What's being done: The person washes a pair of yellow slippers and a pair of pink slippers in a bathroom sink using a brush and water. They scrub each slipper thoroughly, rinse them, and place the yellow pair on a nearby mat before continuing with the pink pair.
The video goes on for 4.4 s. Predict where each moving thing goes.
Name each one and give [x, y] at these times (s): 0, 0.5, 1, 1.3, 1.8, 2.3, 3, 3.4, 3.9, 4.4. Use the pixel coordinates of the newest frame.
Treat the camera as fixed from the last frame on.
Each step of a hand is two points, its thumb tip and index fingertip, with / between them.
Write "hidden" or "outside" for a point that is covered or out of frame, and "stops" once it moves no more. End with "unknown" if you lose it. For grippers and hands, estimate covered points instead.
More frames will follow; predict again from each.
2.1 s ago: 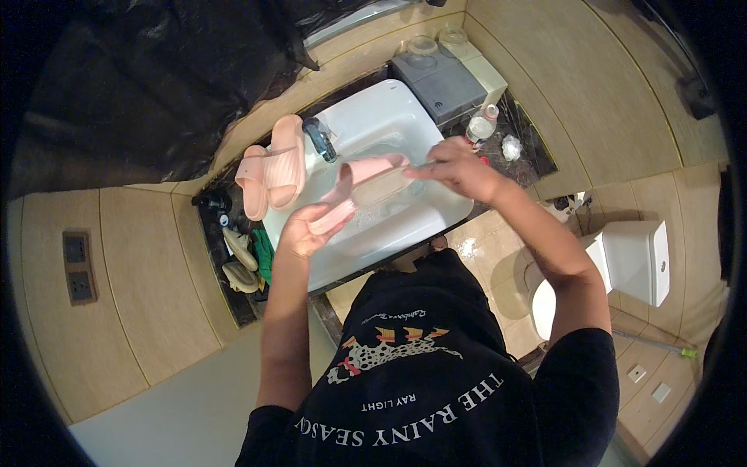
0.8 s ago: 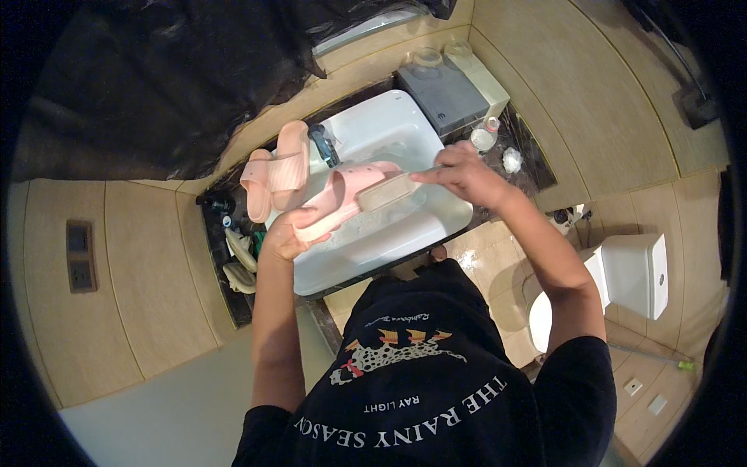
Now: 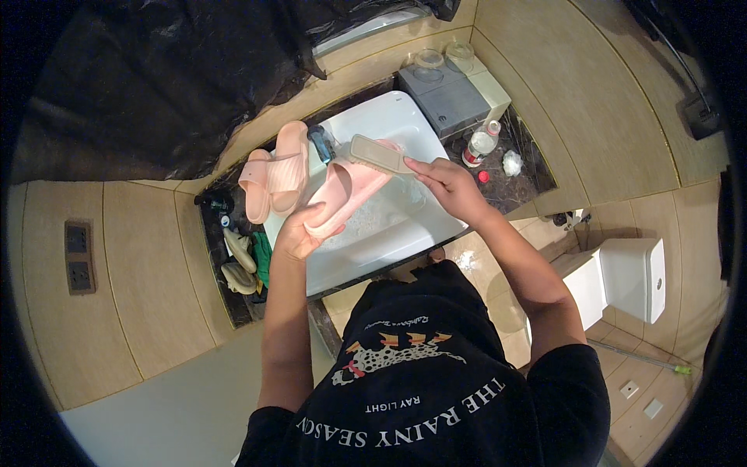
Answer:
pink slipper: [353, 190] [351, 170] [372, 143] [345, 146] [335, 137] [342, 143] [378, 151] [349, 145] [377, 162] [425, 210]
beige scrubbing brush: [382, 156] [378, 141] [394, 152] [365, 167] [354, 156] [363, 158] [371, 104] [370, 164] [399, 184] [434, 226]
left hand: [321, 204]/[333, 189] [340, 191]/[340, 172] [377, 177]/[359, 159] [323, 164]/[351, 150] [337, 153]/[340, 145] [347, 156]/[344, 145] [370, 161]/[380, 150] [352, 163]/[353, 149] [372, 165]/[381, 164] [432, 205]/[431, 201]
right hand: [419, 184]/[404, 165] [408, 184]/[401, 157] [403, 182]/[401, 156] [385, 212]/[382, 184] [368, 178]/[362, 160] [380, 178]/[376, 158] [386, 149]/[385, 143] [386, 189]/[385, 164] [414, 220]/[412, 191] [439, 238]/[436, 215]

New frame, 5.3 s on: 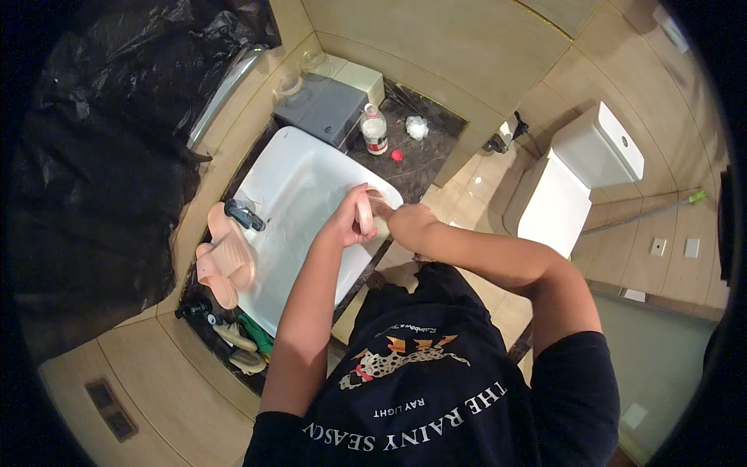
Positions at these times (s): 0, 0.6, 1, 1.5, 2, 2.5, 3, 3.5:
left hand: [365, 185]/[375, 203] [365, 186]/[375, 204] [361, 184]/[373, 198] [360, 188]/[373, 200] [359, 188]/[372, 201] [356, 203]/[371, 212] [364, 214]/[377, 220] [369, 212]/[380, 217]
right hand: [399, 230]/[391, 212] [410, 230]/[396, 210] [410, 220]/[397, 206] [400, 218]/[386, 211] [390, 222]/[390, 220] [391, 228]/[386, 223] [393, 233]/[389, 218] [412, 246]/[402, 223]

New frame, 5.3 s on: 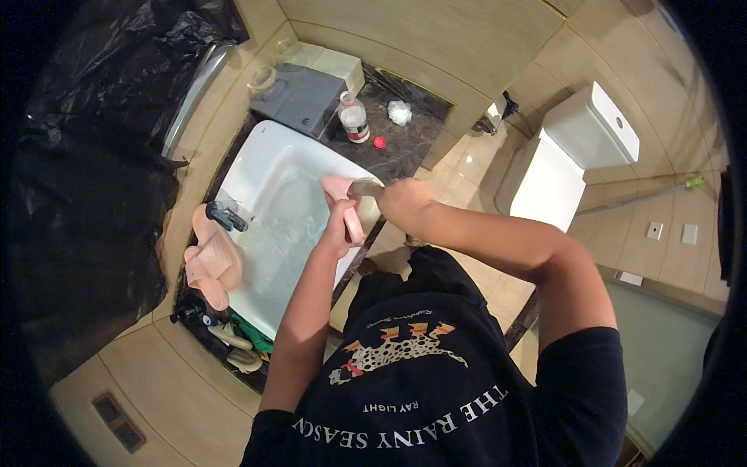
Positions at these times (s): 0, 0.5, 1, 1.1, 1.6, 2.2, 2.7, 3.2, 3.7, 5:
pink slipper: [345, 208] [341, 210] [347, 208] [346, 208] [356, 207] [363, 198] [350, 205] [347, 205] [341, 185] [301, 175]
beige scrubbing brush: [365, 189] [363, 205] [364, 190] [361, 197] [368, 193] [395, 206] [379, 194] [378, 179] [354, 190] [302, 190]
left hand: [352, 202]/[358, 212] [345, 203]/[354, 209] [350, 197]/[358, 208] [346, 198]/[357, 207] [360, 202]/[371, 210] [352, 168]/[325, 165] [331, 175]/[348, 182] [337, 180]/[357, 188] [296, 183]/[309, 179] [267, 177]/[283, 168]
right hand: [391, 205]/[385, 196] [386, 214]/[374, 209] [390, 205]/[378, 196] [387, 209]/[373, 202] [377, 220]/[369, 204] [398, 218]/[389, 208] [394, 212]/[387, 208] [390, 193]/[388, 193] [374, 184]/[370, 190] [336, 200]/[320, 190]

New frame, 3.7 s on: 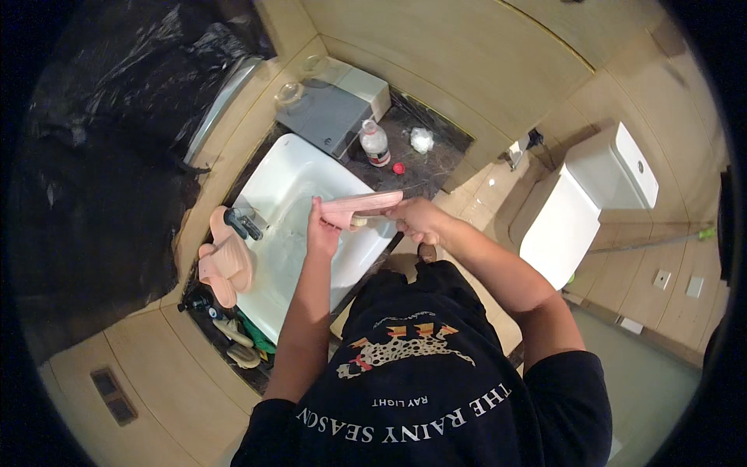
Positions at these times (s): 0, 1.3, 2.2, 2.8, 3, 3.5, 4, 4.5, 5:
pink slipper: [356, 207] [317, 194] [303, 186] [311, 184] [314, 178] [305, 184] [313, 177] [310, 174] [317, 178]
beige scrubbing brush: [366, 216] [316, 211] [308, 214] [316, 204] [310, 199] [307, 204] [306, 199] [310, 194] [312, 203]
left hand: [313, 201]/[326, 197] [285, 194]/[302, 185] [274, 189]/[288, 179] [283, 178]/[297, 175] [281, 173]/[297, 170] [273, 180]/[287, 168] [278, 173]/[299, 160] [278, 170]/[288, 169] [282, 177]/[295, 168]
right hand: [387, 213]/[382, 217] [348, 225]/[334, 213] [335, 226]/[324, 215] [360, 218]/[339, 201] [349, 216]/[329, 198] [336, 222]/[322, 206] [322, 212]/[310, 201] [354, 208]/[323, 192] [324, 215]/[308, 198]

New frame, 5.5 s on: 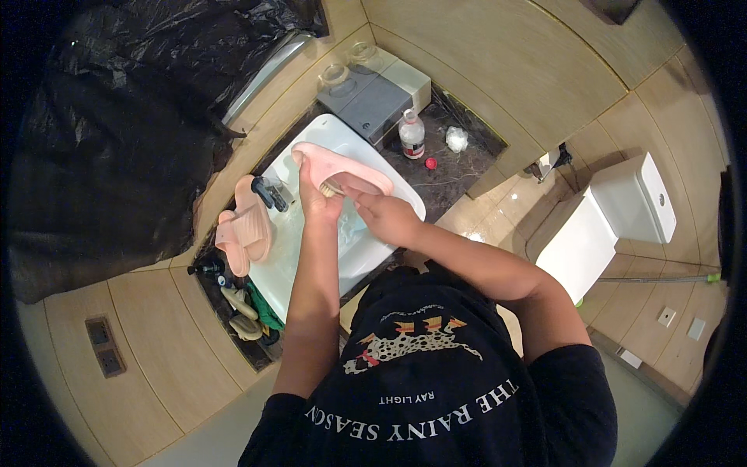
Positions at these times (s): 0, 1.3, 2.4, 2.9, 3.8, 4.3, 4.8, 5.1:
pink slipper: [341, 170] [328, 166] [337, 163] [324, 159] [360, 164] [352, 165] [327, 186] [316, 185]
beige scrubbing brush: [335, 188] [338, 188] [337, 190] [340, 180] [361, 187] [353, 176] [345, 190] [336, 190]
left hand: [303, 157]/[319, 154] [283, 157]/[304, 146] [288, 160]/[311, 144] [288, 160]/[309, 142] [312, 154]/[337, 143] [315, 156]/[330, 145] [303, 192]/[347, 171] [307, 186]/[343, 180]
right hand: [365, 209]/[349, 190] [393, 217]/[366, 197] [363, 216]/[347, 198] [397, 214]/[379, 191] [403, 220]/[387, 204] [383, 183]/[389, 196] [360, 191]/[361, 203] [343, 207]/[338, 194]

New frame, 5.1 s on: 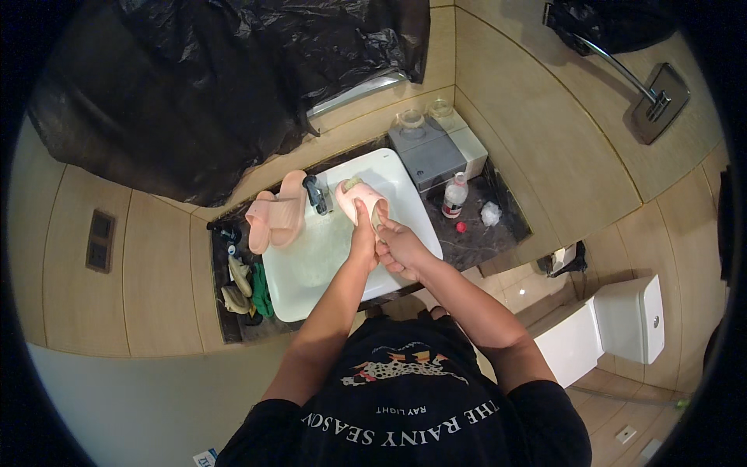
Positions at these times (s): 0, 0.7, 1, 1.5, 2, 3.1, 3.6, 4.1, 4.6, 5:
pink slipper: [361, 204] [346, 219] [360, 234] [418, 257] stops
beige scrubbing brush: [377, 215] [377, 235] [377, 240] [433, 264] [428, 266] [432, 264] [435, 254] [441, 260] [440, 257] [439, 253]
left hand: [354, 201]/[383, 210] [345, 203]/[358, 209] [359, 212]/[375, 223] [428, 241]/[430, 257] [427, 238]/[427, 257] [431, 237]/[433, 256] [431, 236]/[436, 251] stops
right hand: [377, 230]/[376, 219] [396, 263]/[393, 254] [409, 274]/[397, 254] [434, 288]/[432, 268] [438, 294]/[431, 269] [438, 287]/[428, 263] [446, 281]/[440, 263] [454, 297]/[450, 279] [452, 291]/[447, 276] [449, 279]/[445, 265]

